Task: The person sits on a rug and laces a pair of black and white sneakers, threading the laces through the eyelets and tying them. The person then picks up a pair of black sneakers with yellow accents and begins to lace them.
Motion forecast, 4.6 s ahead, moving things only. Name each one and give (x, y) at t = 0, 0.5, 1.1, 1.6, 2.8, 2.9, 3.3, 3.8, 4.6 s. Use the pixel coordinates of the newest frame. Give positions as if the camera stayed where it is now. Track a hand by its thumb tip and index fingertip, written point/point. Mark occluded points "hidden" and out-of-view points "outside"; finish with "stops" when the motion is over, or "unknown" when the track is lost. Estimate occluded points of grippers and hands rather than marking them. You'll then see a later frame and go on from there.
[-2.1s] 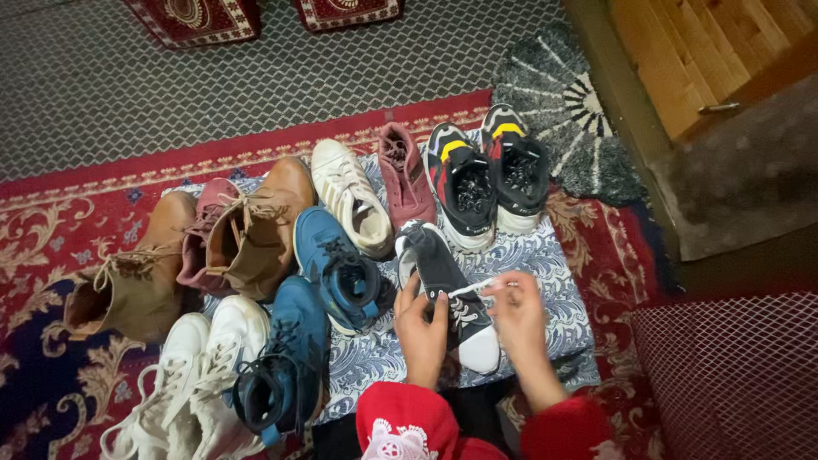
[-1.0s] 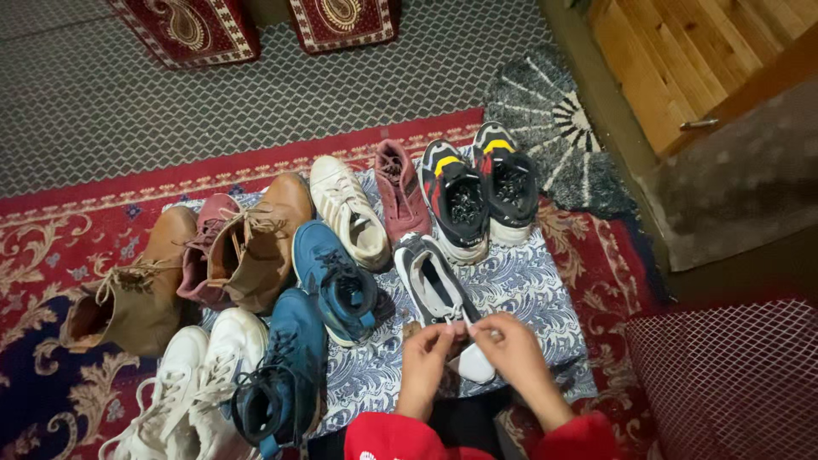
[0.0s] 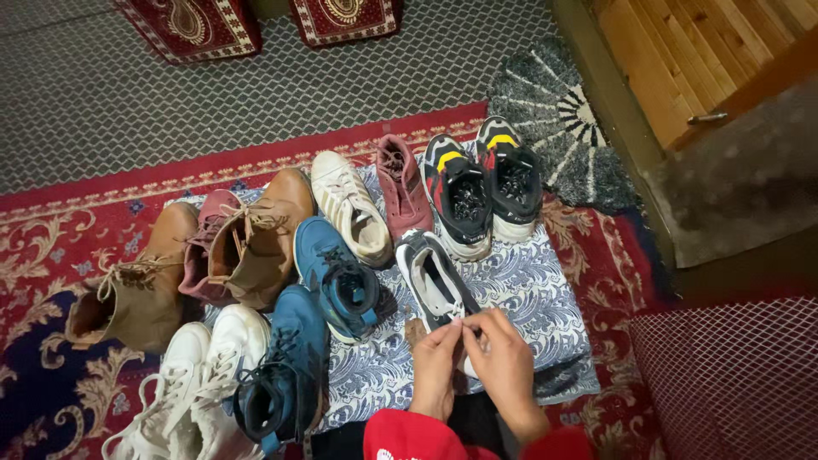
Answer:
left hand: (455, 323)/(468, 324) (444, 319)/(446, 322) (448, 325)/(443, 322) (445, 330)/(445, 321) (448, 314)/(445, 309) (444, 314)/(441, 310) (431, 315)/(432, 305) (434, 312)/(426, 319) (438, 321)/(435, 324)
right hand: (462, 330)/(467, 321) (461, 338)/(459, 331) (459, 325)/(462, 310) (459, 316)/(463, 312) (460, 313)/(457, 299) (454, 324)/(453, 305) (458, 318)/(461, 313) (466, 336)/(467, 332) (446, 319)/(440, 312)

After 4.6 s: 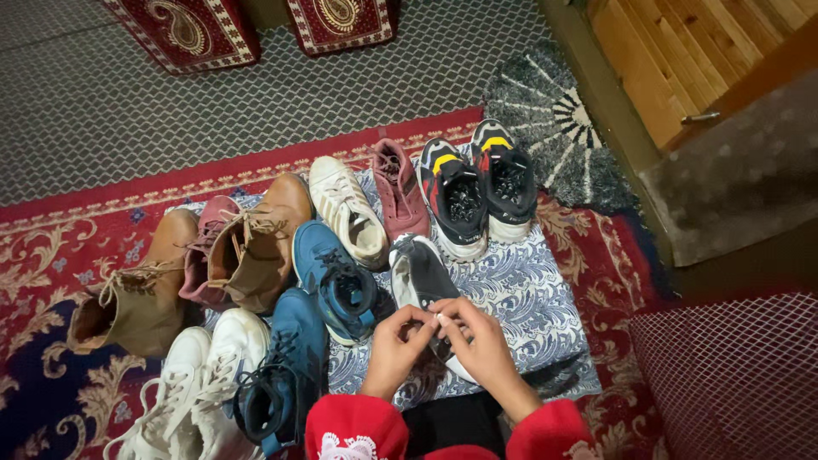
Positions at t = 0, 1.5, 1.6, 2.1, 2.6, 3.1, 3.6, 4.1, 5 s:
black and white canvas sneaker: (429, 291) (409, 290) (409, 293) (401, 295) (398, 297) (398, 301) (399, 316) (391, 316) (410, 276)
white shoelace: (441, 321) (411, 317) (408, 320) (394, 315) (389, 319) (398, 325) (400, 341) (389, 337) (318, 251)
left hand: (436, 323)/(433, 326) (415, 329)/(407, 323) (409, 330)/(404, 327) (397, 334)/(389, 324) (396, 326)/(384, 325) (402, 338)/(400, 329) (390, 317)/(381, 324) (388, 324)/(378, 331) (402, 264)/(396, 263)
right hand: (444, 320)/(438, 314) (414, 314)/(415, 311) (408, 313)/(410, 312) (400, 341)/(397, 317) (398, 321)/(398, 313) (410, 333)/(416, 325) (411, 341)/(416, 330) (409, 337)/(415, 334) (406, 330)/(452, 283)

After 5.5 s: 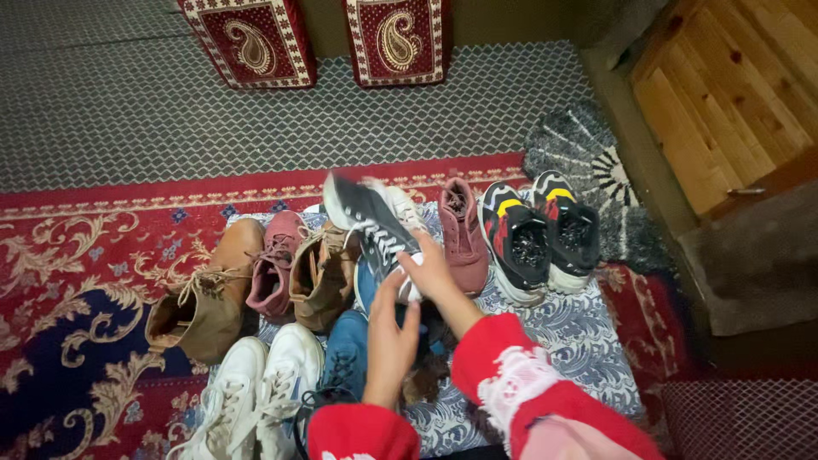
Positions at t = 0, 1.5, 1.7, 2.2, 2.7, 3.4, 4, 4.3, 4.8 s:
black and white canvas sneaker: (376, 233) (393, 236) stops
black sneaker with yellow and red accents: (514, 241) (516, 312) (520, 319) (509, 325) stops
black speckled shoelace: (527, 249) hidden (534, 347) (617, 330) (600, 332) (587, 305) (668, 271) (710, 272) (575, 305)
left hand: (414, 304)/(399, 272) (524, 370)/(523, 328) (533, 375)/(521, 326) (540, 354)/(538, 334) (536, 352)/(533, 334) (426, 288)/(440, 296) (390, 258)/(380, 264) (336, 246)/(335, 227) (600, 294)/(574, 303)
right hand: (401, 248)/(415, 225) (521, 358)/(524, 334) (526, 354)/(524, 343) (666, 311)/(656, 319) (682, 311)/(647, 328) (772, 325)/(756, 314) outside outside (606, 286)/(585, 287)

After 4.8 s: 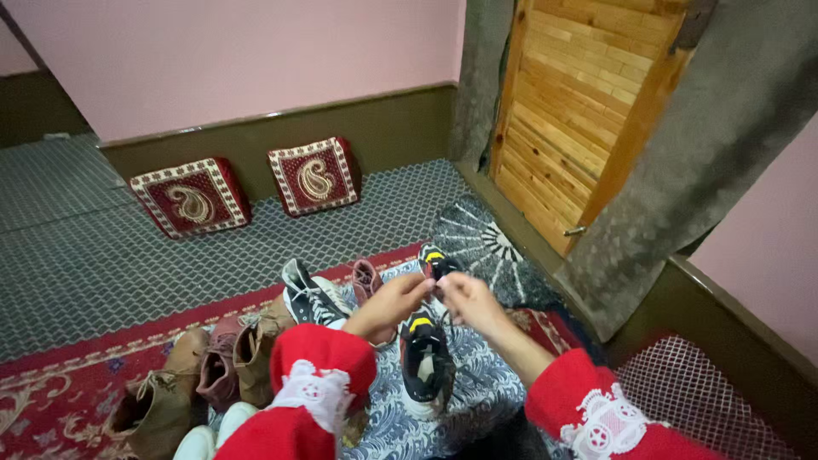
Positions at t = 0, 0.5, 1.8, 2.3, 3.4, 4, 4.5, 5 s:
black sneaker with yellow and red accents: (426, 359) (426, 359) (437, 351) (437, 357) (439, 353) (445, 348) (457, 367) (460, 378)
black speckled shoelace: (441, 307) (475, 305) (464, 324) (488, 344) (467, 343) (489, 347) (494, 332) (492, 345)
left hand: (433, 285)/(428, 298) (380, 303)/(375, 311) (422, 305)/(415, 309) (423, 332)/(421, 328) (420, 328)/(417, 325) (439, 324)/(452, 312) (435, 333)/(432, 333) (432, 346)/(431, 343)
right hand: (443, 283)/(436, 289) (533, 272)/(531, 282) (434, 300)/(435, 297) (427, 324)/(428, 320) (478, 311)/(477, 306) (429, 332)/(431, 335) (450, 331)/(453, 332) (442, 347)/(445, 348)

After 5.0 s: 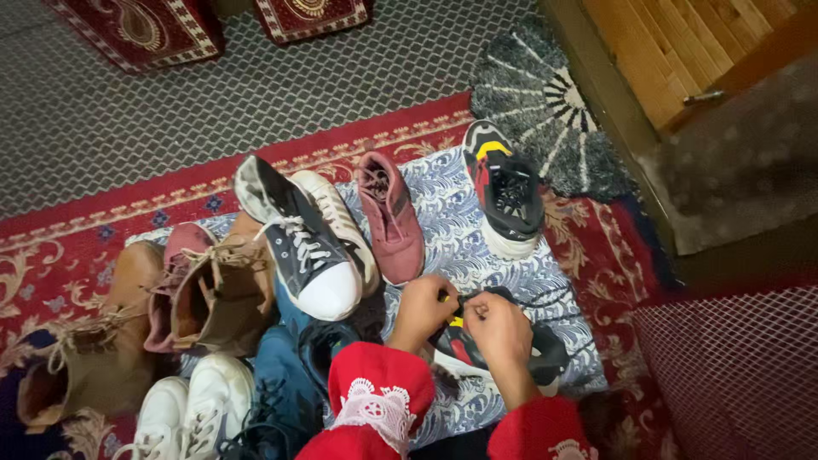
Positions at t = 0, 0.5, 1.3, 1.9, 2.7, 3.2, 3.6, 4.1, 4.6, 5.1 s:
black sneaker with yellow and red accents: (488, 342) (488, 341) (483, 356) (476, 361) (471, 371) (471, 371) (480, 366) (474, 364) stops
black speckled shoelace: (543, 313) (532, 302) (527, 310) (435, 307) (457, 312) (496, 297) (473, 311) (515, 296) stops
left hand: (454, 301)/(453, 295) (451, 305)/(449, 296) (447, 311)/(442, 309) (331, 200)/(330, 195) (458, 300)/(451, 283) (409, 307)/(408, 306) (427, 330)/(420, 320) (431, 321)/(429, 315) stops
right hand: (469, 308)/(473, 306) (461, 308)/(467, 307) (453, 325)/(460, 322) (511, 349)/(510, 334) (462, 304)/(460, 272) outside (496, 272)/(495, 263) (452, 315)/(453, 311) stops

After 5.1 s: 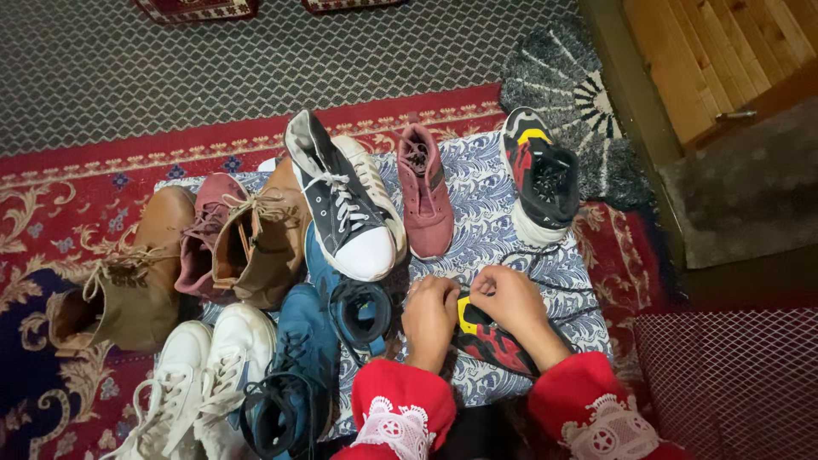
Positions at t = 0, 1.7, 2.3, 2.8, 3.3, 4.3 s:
black speckled shoelace: (542, 275) hidden (515, 267) (495, 271) stops
left hand: (456, 292)/(454, 290) (435, 349)/(446, 303) (430, 334)/(421, 299) (430, 308)/(416, 300) stops

